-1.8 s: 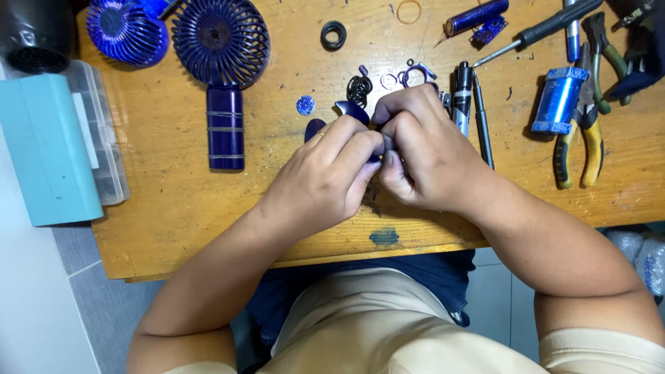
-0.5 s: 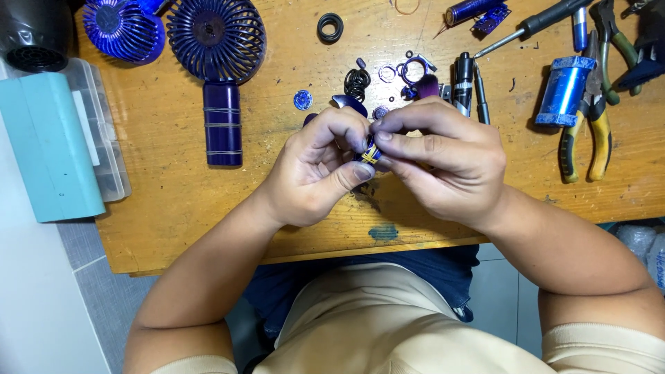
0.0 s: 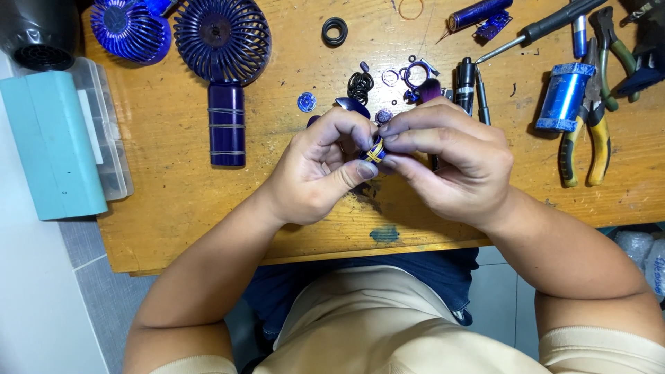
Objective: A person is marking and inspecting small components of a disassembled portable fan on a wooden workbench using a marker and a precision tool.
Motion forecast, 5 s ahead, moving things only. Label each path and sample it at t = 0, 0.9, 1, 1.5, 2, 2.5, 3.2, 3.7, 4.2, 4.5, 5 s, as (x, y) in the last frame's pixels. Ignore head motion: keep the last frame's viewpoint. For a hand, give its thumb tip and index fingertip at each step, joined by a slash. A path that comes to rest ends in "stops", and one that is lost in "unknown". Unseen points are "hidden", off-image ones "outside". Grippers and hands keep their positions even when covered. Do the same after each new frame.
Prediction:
small round blue fan motor housing: (375, 153) (379, 151) (379, 147) (365, 136) (373, 142) (370, 130) (367, 129) (356, 124) (369, 183) (381, 174) (362, 136)
yellow rubber band: (375, 154) (385, 153) (385, 148) (368, 130) (372, 141) (376, 128) (378, 130) (373, 130) (388, 177) (386, 169) (362, 133)
left hand: (370, 167)/(365, 147) (375, 164)/(375, 153) (376, 161)/(375, 152) (366, 137)/(362, 116) (377, 142)/(374, 115) (375, 139)/(372, 109) (375, 138)/(372, 111) (371, 144)/(357, 102) (366, 185)/(372, 167) (369, 176)/(409, 182) (353, 141)/(376, 145)
right hand: (381, 158)/(388, 144) (403, 151)/(406, 93) (402, 146)/(406, 97) (380, 138)/(382, 125) (383, 137)/(388, 129) (401, 134)/(405, 135) (410, 137)/(437, 165) (400, 154)/(404, 165) (420, 165)/(429, 197) (432, 133)/(427, 165) (464, 150)/(380, 134)

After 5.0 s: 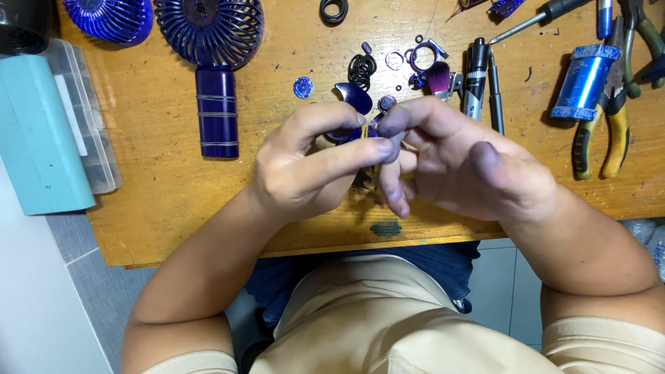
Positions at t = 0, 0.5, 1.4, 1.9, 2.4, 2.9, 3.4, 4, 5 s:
small round blue fan motor housing: (366, 132) (366, 139) (372, 137) (384, 135) (376, 138) (376, 120) (383, 131) (370, 117) (382, 144)
yellow rubber band: (366, 130) (369, 134) (371, 135) (387, 135) (378, 137) (384, 118) (391, 132) (373, 119) (392, 141)
left hand: (355, 137)/(381, 143) (358, 137)/(378, 150) (358, 141)/(358, 141) (369, 138)/(393, 120) (380, 151)/(383, 127) (365, 124)/(373, 109) (369, 144)/(374, 134) (375, 141)/(352, 83) (386, 153)/(385, 128)
right hand: (482, 155)/(385, 132) (478, 121)/(387, 139) (533, 73)/(398, 130) (416, 116)/(390, 127) (407, 112)/(406, 146) (414, 106)/(411, 136) (434, 98)/(421, 128) (431, 115)/(395, 111) (402, 139)/(403, 128)

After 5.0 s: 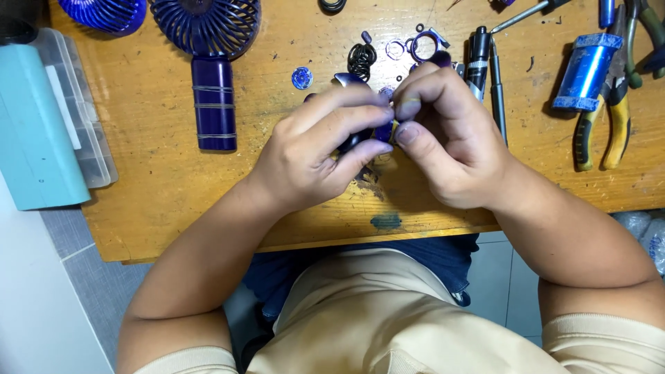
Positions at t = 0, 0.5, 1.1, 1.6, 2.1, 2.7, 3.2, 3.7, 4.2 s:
small round blue fan motor housing: (384, 131) (382, 130) (377, 117) (379, 117) (377, 121) (373, 118) (374, 120) (372, 116) (375, 108)
yellow rubber band: (394, 128) (378, 125) (385, 113) (384, 113) (385, 119) (379, 117) (379, 117) (375, 113) (379, 102)
left hand: (388, 141)/(387, 114) (386, 150)/(390, 105) (382, 130)/(377, 99) (377, 123)/(373, 99) (377, 126)/(372, 101) (372, 126)/(369, 95) (377, 131)/(361, 99) (382, 141)/(351, 110) (382, 132)/(382, 88)
right hand: (404, 126)/(406, 115) (404, 123)/(398, 119) (404, 118)/(409, 112) (401, 130)/(405, 130) (400, 132)/(397, 131) (394, 131)/(391, 130) (392, 139)/(389, 131) (398, 120)/(400, 120) (398, 104)/(398, 106)

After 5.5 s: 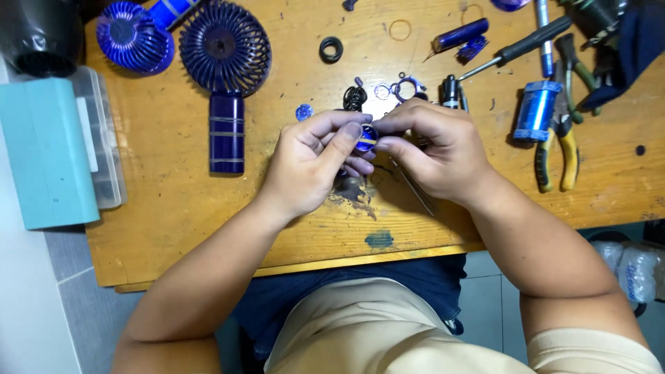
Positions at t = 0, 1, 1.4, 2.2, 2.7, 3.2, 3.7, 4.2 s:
small round blue fan motor housing: (365, 137) (332, 92) (340, 115) (343, 118) (349, 116) (366, 128) stops
yellow rubber band: (366, 141) (333, 94) (340, 117) (343, 120) (348, 118) (366, 130) stops
yellow rubber band: (400, 30) (393, 71) (390, 86) (404, 91) (362, 118) (368, 118) (359, 125) (360, 130)
left hand: (356, 127)/(369, 119) (333, 119)/(338, 63) (354, 134)/(345, 81) (358, 127)/(343, 95) (358, 131)/(357, 97) (355, 137)/(361, 106) stops
right hand: (375, 140)/(375, 130) (397, 21)/(410, 15) (391, 78)/(393, 85) (411, 97)/(384, 94) (353, 135)/(351, 92) (358, 134)/(360, 105) (358, 138)/(359, 110) (354, 142)/(361, 107)

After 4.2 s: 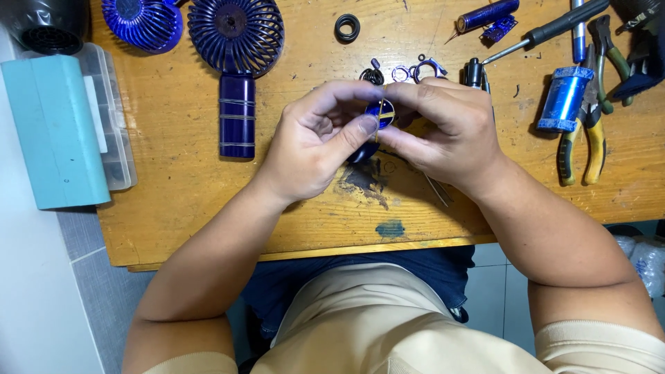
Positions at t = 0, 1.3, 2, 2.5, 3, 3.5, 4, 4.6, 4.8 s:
small round blue fan motor housing: (380, 114) (348, 89) (349, 79) (349, 77) (365, 108) (365, 104) (361, 97) (372, 122) (377, 123)
yellow rubber band: (384, 115) (352, 89) (356, 79) (352, 77) (367, 110) (371, 106) (364, 99) (373, 126) (379, 127)
yellow rubber band: (379, 116) (351, 116) (363, 114) (351, 113) (373, 121) (373, 123) (367, 117) (379, 116) (385, 116)
left hand: (373, 124)/(381, 91) (337, 100)/(347, 64) (344, 89)/(346, 51) (338, 91)/(346, 54) (354, 115)/(371, 81) (360, 116)/(367, 84) (350, 106)/(356, 76) (364, 126)/(377, 99) (370, 130)/(381, 102)
right hand: (371, 128)/(379, 92) (368, 145)/(347, 144) (375, 146)/(371, 163) (360, 150)/(362, 162) (388, 107)/(393, 122) (388, 118)/(390, 129) (380, 129)/(385, 142) (385, 115)/(389, 126) (387, 112)/(391, 120)

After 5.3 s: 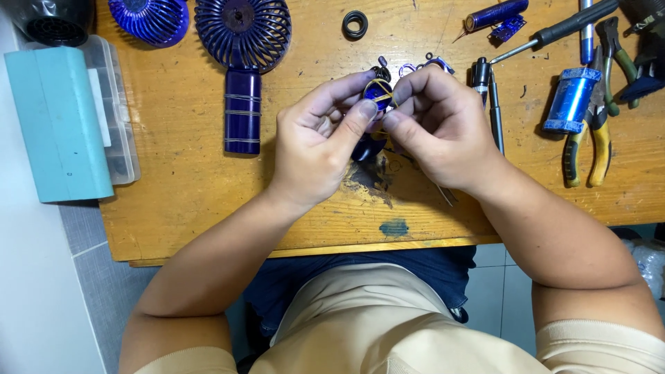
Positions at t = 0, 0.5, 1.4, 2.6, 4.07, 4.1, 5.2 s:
small round blue fan motor housing: (377, 96) (383, 101) (377, 95) (380, 120) (387, 138) (387, 138) (375, 99)
yellow rubber band: (381, 98) (387, 100) (378, 96) (382, 122) (389, 140) (389, 140) (379, 101)
yellow rubber band: (386, 90) (397, 103) (379, 131) (390, 115) (391, 128) (391, 128) (374, 119)
left hand: (372, 108)/(370, 77) (383, 120)/(378, 82) (377, 112)/(371, 74) (372, 125)/(381, 95) (382, 139)/(384, 131) (382, 137)/(385, 129) (366, 104)/(368, 80)
right hand: (387, 117)/(396, 104) (397, 110)/(397, 85) (404, 115)/(399, 112) (397, 119)/(398, 117) (407, 115)/(405, 84) (408, 114)/(407, 82) (384, 133)/(411, 150)

